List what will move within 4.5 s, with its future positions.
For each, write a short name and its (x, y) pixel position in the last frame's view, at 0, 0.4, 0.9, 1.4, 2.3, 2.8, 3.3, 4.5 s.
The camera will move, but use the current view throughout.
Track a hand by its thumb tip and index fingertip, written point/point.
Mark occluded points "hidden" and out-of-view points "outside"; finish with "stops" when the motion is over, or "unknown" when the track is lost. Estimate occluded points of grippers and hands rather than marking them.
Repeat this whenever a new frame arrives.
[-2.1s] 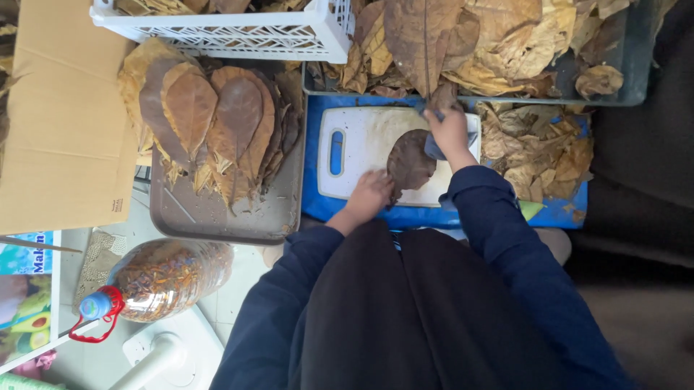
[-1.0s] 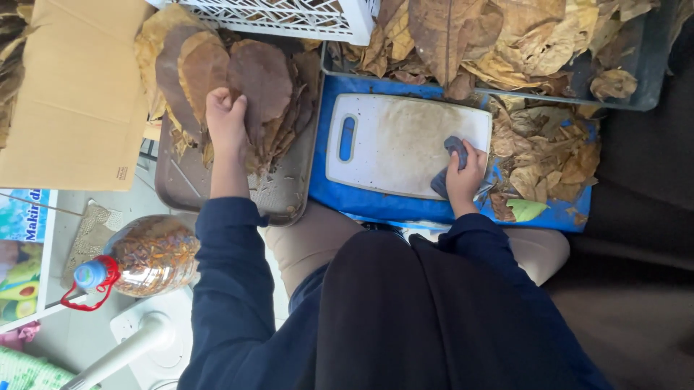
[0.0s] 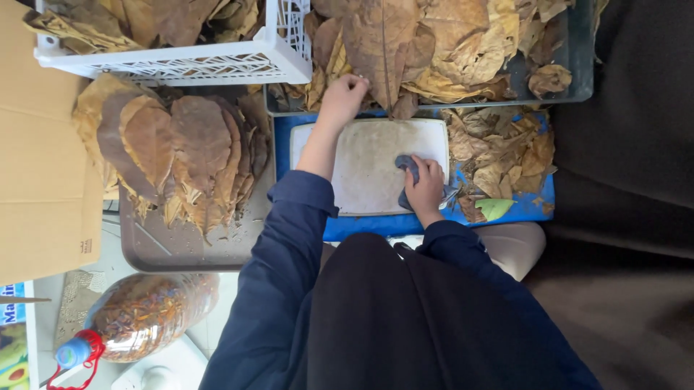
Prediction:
blue-grey wiping cloth: (407, 175) (407, 175) (409, 176) (409, 178) (431, 177) (410, 181) (406, 176) (390, 179)
brown dried leaf with notched tip: (382, 46) (382, 46) (374, 48) (340, 60) (365, 145) (362, 152) (371, 156) (378, 156)
left hand: (369, 83)/(365, 85) (350, 72)/(350, 65) (357, 67)/(343, 65) (331, 77)/(325, 79) (385, 177)/(383, 169) (374, 224)/(372, 199) (387, 235)/(385, 208) (382, 234)/(390, 210)
right hand: (407, 169)/(412, 156) (408, 171)/(412, 157) (410, 173)/(413, 158) (410, 175)/(413, 161) (433, 168)/(440, 154) (370, 178)/(366, 171) (371, 183)/(364, 174) (365, 199)/(357, 191)

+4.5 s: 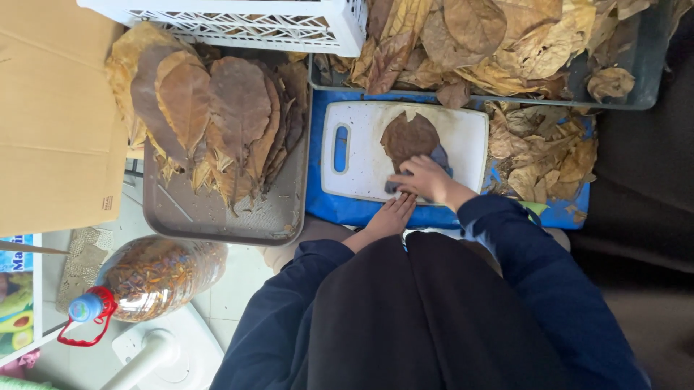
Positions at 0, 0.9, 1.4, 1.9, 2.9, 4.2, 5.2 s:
blue-grey wiping cloth: (425, 169) (418, 125) (443, 136) (444, 138) (423, 163) (475, 155) (437, 133)
brown dried leaf with notched tip: (410, 143) (406, 155) (408, 152) (406, 150) (407, 143) (439, 141) (409, 157)
left hand: (404, 224)/(416, 200) (402, 218)/(416, 202) (401, 219)/(415, 202) (404, 216)/(416, 201) (400, 218)/(415, 202) (405, 162)/(402, 159) (408, 219)/(408, 194)
right hand: (396, 186)/(388, 177) (393, 130)/(392, 116) (417, 134)/(422, 122) (408, 148)/(413, 135) (397, 181)/(389, 173) (477, 143)/(490, 131) (410, 141)/(408, 132)

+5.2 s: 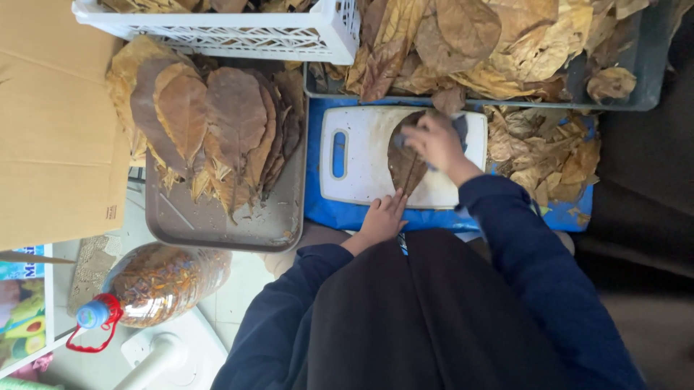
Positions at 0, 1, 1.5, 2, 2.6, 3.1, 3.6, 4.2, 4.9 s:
blue-grey wiping cloth: (434, 132) (420, 122) (446, 134) (441, 135) (423, 126) (421, 129) (423, 144) (445, 149) (424, 128)
brown dried leaf with notched tip: (407, 157) (405, 155) (408, 147) (401, 149) (401, 153) (402, 151) (404, 141) (403, 145) (402, 154)
left hand: (407, 219)/(406, 194) (404, 218)/(406, 191) (402, 217)/(406, 192) (402, 217)/(405, 192) (402, 210)/(406, 190) stops
right hand: (407, 141)/(405, 132) (399, 114)/(400, 106) (436, 126)/(438, 119) (400, 130)/(412, 129) (397, 122)/(400, 116) (375, 141)/(389, 131) (385, 168)/(391, 150) (406, 156)/(410, 146) (399, 121)/(400, 110)

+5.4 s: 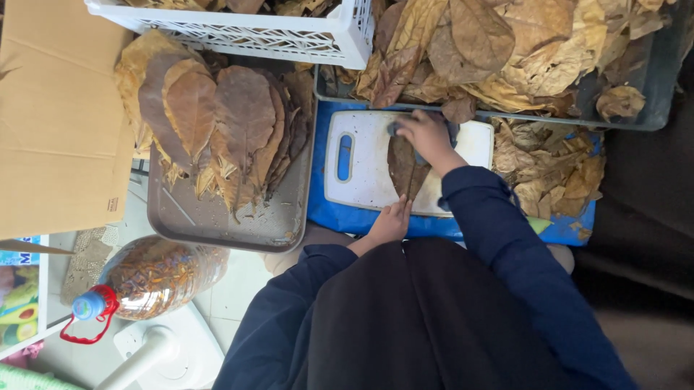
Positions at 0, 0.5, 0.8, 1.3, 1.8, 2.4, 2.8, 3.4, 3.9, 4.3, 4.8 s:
blue-grey wiping cloth: (423, 133) (449, 149) (447, 165) (444, 175) (447, 165) (465, 195) (459, 189) (430, 176) (444, 168) (460, 176) (461, 175)
brown dried leaf with notched tip: (407, 160) (409, 157) (410, 154) (411, 152) (413, 155) (412, 147) stops
left hand: (404, 213)/(413, 198) (404, 215)/(413, 199) (404, 216)/(412, 200) (405, 217)/(413, 200) (406, 215)/(415, 199) (403, 213)/(410, 195) (402, 211)/(410, 194) (408, 203)/(409, 195) (407, 200)/(408, 200) (409, 203)/(409, 192) (416, 201)/(414, 185)
right hand: (397, 133)/(398, 121) (413, 153)/(415, 139) (411, 168)/(408, 154) (413, 170)/(417, 157) (434, 156)/(439, 141) (431, 194)/(421, 174) (429, 197)/(414, 176) (414, 168)/(415, 154) (426, 158)/(427, 145) (436, 175)/(434, 164) (435, 163)/(438, 151)

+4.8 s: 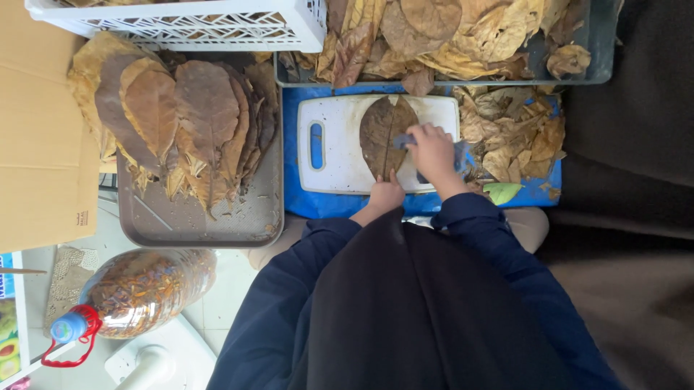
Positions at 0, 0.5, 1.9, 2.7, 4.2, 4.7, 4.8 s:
blue-grey wiping cloth: (434, 155) (431, 148) (443, 127) (430, 147) stops
brown dried leaf with notched tip: (386, 133) (387, 133) (388, 139) (350, 132) (142, 100) stops
left hand: (395, 187)/(391, 172) (394, 187)/(395, 172) (389, 195)/(392, 179) (340, 153)/(337, 152) (406, 56)/(414, 24) unknown
right hand: (407, 146)/(409, 133) (412, 142)/(413, 129) (425, 103)/(434, 95) (429, 136)/(436, 125) stops

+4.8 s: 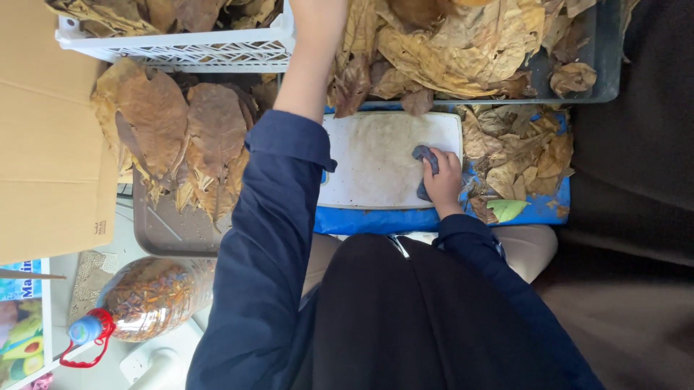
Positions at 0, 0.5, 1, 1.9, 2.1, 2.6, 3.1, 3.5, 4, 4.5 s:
blue-grey wiping cloth: (425, 166) (424, 169) (424, 169) (409, 160) (403, 176) (401, 172) (410, 152) (415, 147) (408, 147) (406, 160)
torn olive-brown dried leaf: hidden (374, 99) (388, 172) (384, 166) stops
right hand: (424, 158)/(430, 149) (424, 160)/(429, 150) (422, 161)/(429, 150) (389, 148)/(393, 140) (378, 191)/(376, 182) (373, 189)/(372, 179) (382, 155)/(383, 144) (382, 146)/(385, 136) (381, 152)/(381, 144) (380, 171)/(382, 162)

